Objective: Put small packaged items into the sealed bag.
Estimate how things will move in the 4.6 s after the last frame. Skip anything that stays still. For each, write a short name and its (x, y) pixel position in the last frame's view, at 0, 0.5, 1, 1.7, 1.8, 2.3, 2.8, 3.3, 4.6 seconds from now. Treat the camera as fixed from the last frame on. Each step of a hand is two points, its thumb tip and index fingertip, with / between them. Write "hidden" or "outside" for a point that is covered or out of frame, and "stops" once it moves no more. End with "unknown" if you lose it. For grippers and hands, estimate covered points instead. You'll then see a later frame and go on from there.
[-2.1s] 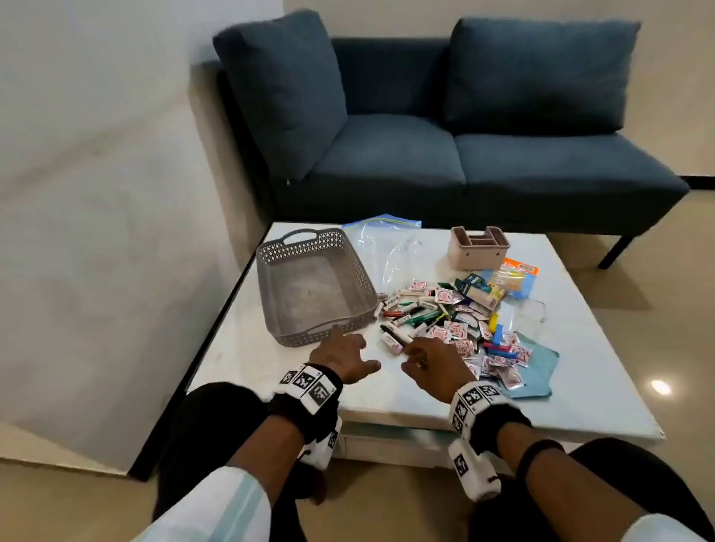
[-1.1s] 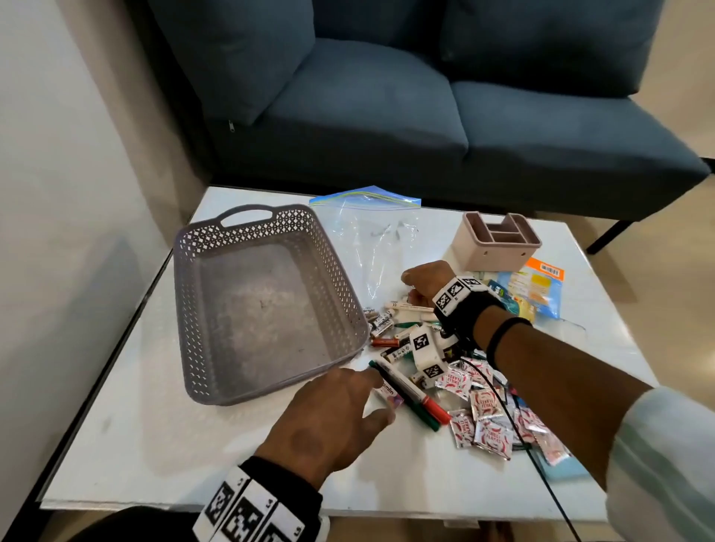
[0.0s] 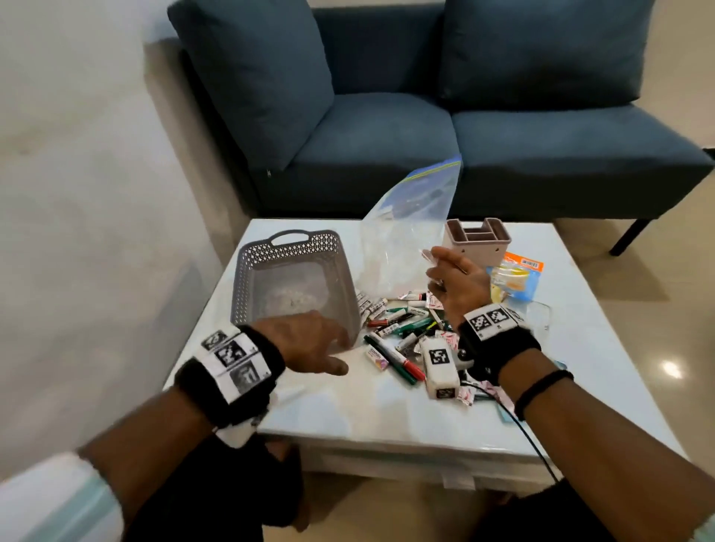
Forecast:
clear zip bag with blue seal: (407, 229) (408, 286) (375, 288) (357, 306) (360, 302) (368, 301) (277, 302) (294, 302) (324, 334)
left hand: (348, 369)/(347, 345) (406, 194)/(371, 240) (398, 289)/(389, 284) (352, 332)/(349, 294) (384, 330)/(355, 284) (374, 278)/(368, 273) (358, 280)/(356, 281) (366, 275)/(366, 270) (411, 343)/(399, 326)
right hand: (428, 273)/(432, 254) (442, 333)/(443, 317) (360, 358)/(352, 331) (380, 315)/(384, 302) (375, 320)/(376, 303) (398, 305)/(409, 295) (334, 313)/(326, 312) (366, 315)/(366, 314) (438, 335)/(437, 330)

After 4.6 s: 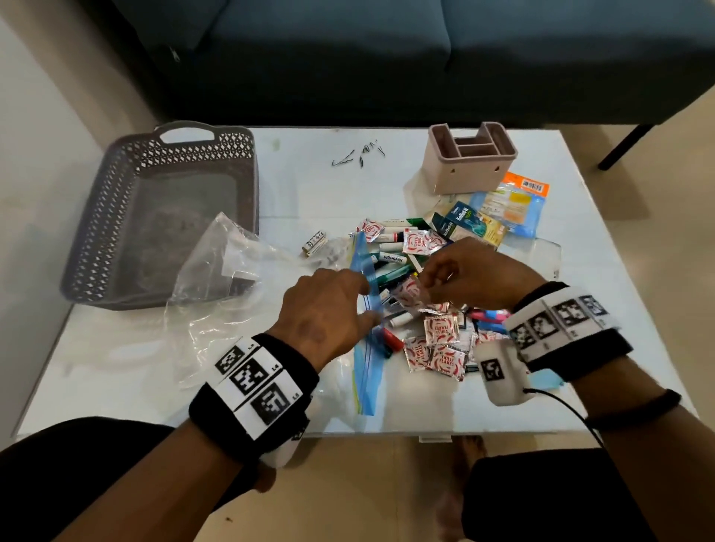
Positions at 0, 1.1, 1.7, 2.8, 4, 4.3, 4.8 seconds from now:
clear zip bag with blue seal: (263, 307) (254, 302) (254, 302) (283, 267) (261, 287) stops
red and white sachet: (409, 293) (384, 260) (409, 252) hidden (325, 252) stops
red and white sachet: hidden (428, 289) (415, 255) hidden hidden hidden hidden
red and white sachet: (440, 329) (440, 329) (440, 329) (440, 329) (440, 329) (457, 346) (404, 291)
left hand: (388, 313)/(370, 285) (379, 253)/(373, 251) (394, 246)/(391, 231) (389, 297)/(383, 290) (406, 301)/(388, 286) (408, 301)/(393, 286) (399, 286)/(400, 274)
right hand: (424, 297)/(424, 290) (441, 289)/(442, 285) (433, 256)/(426, 249) (387, 264)/(396, 255) (444, 342)/(446, 306) (441, 328)/(449, 322) (436, 362)/(438, 323)

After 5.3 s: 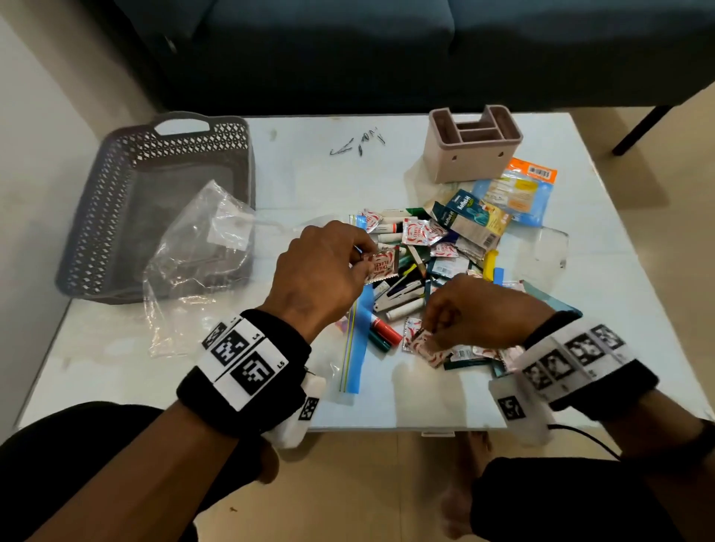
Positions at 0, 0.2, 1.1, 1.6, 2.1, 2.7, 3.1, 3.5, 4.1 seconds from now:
clear zip bag with blue seal: (237, 279) (237, 279) (237, 279) (242, 263) (197, 256) (200, 286) (208, 299) stops
red and white sachet: (314, 243) (314, 243) (314, 243) (260, 259) (182, 284) hidden hidden hidden hidden
red and white sachet: (381, 264) (392, 265) (414, 263) (354, 250) hidden hidden hidden hidden hidden
red and white sachet: (429, 348) (403, 278) (419, 273) (363, 259) hidden hidden hidden hidden hidden
left hand: (371, 262)/(375, 251) (378, 269)/(380, 260) (373, 287)/(363, 226) (340, 251)/(341, 211) (56, 198)/(49, 177) (286, 293)/(272, 310) (375, 285)/(362, 267) (412, 331)/(400, 318) (415, 290)/(404, 308)
right hand: (430, 345)/(427, 334) (418, 281)/(416, 272) (421, 255)/(434, 244) (361, 246)/(375, 235) (285, 203)/(302, 172) (317, 255)/(314, 243) (429, 319)/(447, 292) (418, 343)/(421, 320) (402, 307)/(412, 295)

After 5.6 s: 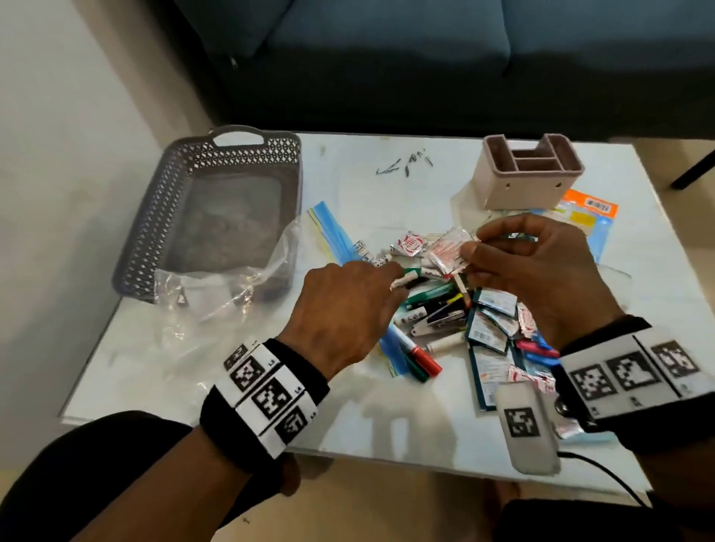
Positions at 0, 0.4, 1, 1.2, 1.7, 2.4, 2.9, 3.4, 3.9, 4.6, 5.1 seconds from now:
clear zip bag with blue seal: (246, 313) (257, 300) (253, 311) (253, 311) (253, 311) (253, 311) (253, 311) (253, 311) (253, 311) (243, 316) (286, 325)
red and white sachet: (449, 250) (389, 266) hidden hidden hidden hidden hidden hidden hidden hidden hidden
red and white sachet: hidden hidden (561, 410) (561, 410) (557, 400) (493, 335) (459, 310) (447, 286) (419, 257) hidden hidden
red and white sachet: hidden hidden (525, 386) (525, 386) (525, 386) (525, 386) (516, 390) (456, 287) (424, 261) hidden hidden
left hand: (410, 285)/(402, 270) (401, 281)/(364, 300) (408, 280)/(363, 298) (445, 314)/(409, 320) (477, 358)/(440, 358) (499, 340)/(489, 337) (469, 315)/(459, 292) (432, 283)/(428, 295) (368, 323)/(387, 295) (366, 310)/(380, 309) (443, 359)/(451, 352)
right hand: (467, 249)/(479, 239) (396, 265)/(407, 261) (487, 297)/(500, 297) (542, 379)/(585, 360) (554, 415)/(570, 379) (507, 377)/(512, 354) (519, 391)/(523, 372) (465, 294)/(471, 285) (422, 254)/(444, 253) (439, 276)/(444, 274) (539, 406)/(587, 386)

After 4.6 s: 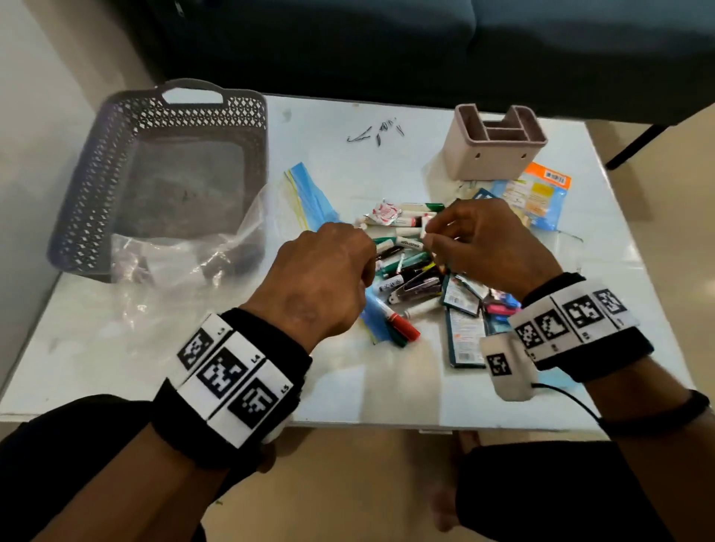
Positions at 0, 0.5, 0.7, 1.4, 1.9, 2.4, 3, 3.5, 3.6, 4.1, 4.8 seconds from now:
clear zip bag with blue seal: (223, 285) (276, 291) (276, 291) (276, 291) (276, 291) (276, 291) (233, 279) (231, 265) (227, 263) (238, 270) (238, 270)
red and white sachet: (531, 351) (531, 351) (530, 352) (500, 318) (488, 310) (462, 272) (379, 227) hidden hidden hidden hidden
red and white sachet: hidden hidden hidden (550, 326) (558, 308) (471, 262) (385, 221) hidden hidden hidden hidden
red and white sachet: (506, 286) (506, 286) (506, 286) (506, 286) (506, 286) hidden hidden hidden hidden hidden (516, 270)
red and white sachet: hidden (533, 298) (533, 298) (533, 298) (533, 298) (533, 298) (533, 298) (533, 298) (533, 298) (533, 298) (561, 296)
left hand: (355, 276)/(370, 275) (432, 322)/(438, 315) (439, 331)/(442, 327) (482, 305)/(475, 311) (473, 296)/(470, 291) (442, 264)/(438, 259) (362, 282)/(379, 279) (351, 256)/(364, 270) (369, 251)/(383, 264) (532, 314)/(525, 298) (523, 264)/(520, 250)
right hand: (425, 241)/(430, 240) (514, 363)/(556, 342) (515, 358)/(538, 336) (556, 318)/(577, 304) (558, 320)/(574, 299) (472, 276)/(467, 269) (372, 240)/(396, 227) (362, 242)/(357, 232) (404, 231)/(405, 222) (556, 315)/(560, 292) (571, 307)/(579, 293)

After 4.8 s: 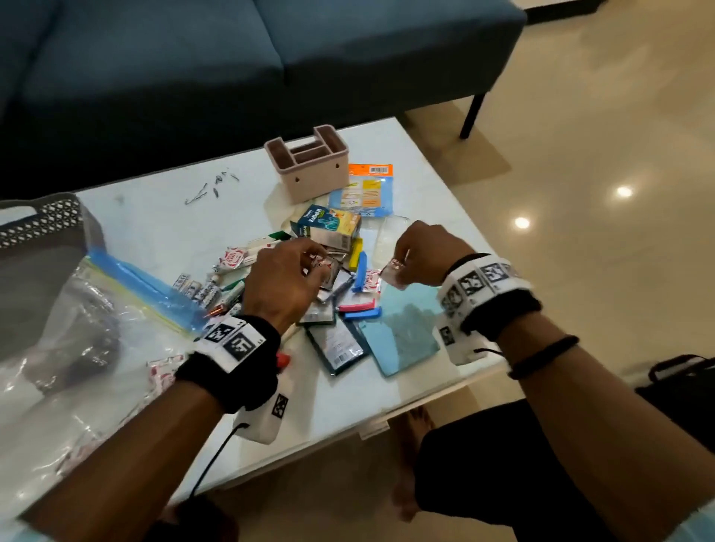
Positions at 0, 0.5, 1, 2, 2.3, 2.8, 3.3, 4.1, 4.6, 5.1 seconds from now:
clear zip bag with blue seal: (101, 363) (101, 363) (80, 383) (59, 382) (59, 382) (59, 382) (59, 382) (59, 382) (43, 386) (32, 369)
red and white sachet: (324, 272) (204, 267) (154, 290) hidden hidden hidden hidden hidden hidden hidden
red and white sachet: (393, 273) (230, 258) (182, 283) hidden hidden hidden hidden hidden hidden hidden
red and white sachet: (371, 283) (371, 283) (371, 283) (371, 283) (369, 288) (291, 285) (218, 276) (204, 273) (198, 276) hidden
red and white sachet: (299, 262) (299, 262) (299, 262) (299, 262) (299, 262) (299, 262) (268, 264) (205, 268) (199, 271) hidden
left hand: (331, 264)/(327, 252) (187, 262)/(200, 262) (169, 314)/(162, 326) (239, 294)/(227, 305) (260, 306)/(250, 313) (275, 290)/(271, 273) (214, 275)/(214, 278) (185, 268)/(199, 273) (209, 305)/(190, 315) (205, 331)/(163, 328)
right hand: (396, 281)/(399, 267) (222, 271)/(235, 263) (167, 306)/(186, 289) (363, 287)/(371, 263) (368, 295)/(374, 265) (301, 295)/(309, 278) (305, 271)/(309, 273) (215, 275)/(218, 266) (206, 280)/(221, 267) (187, 293)/(189, 296)

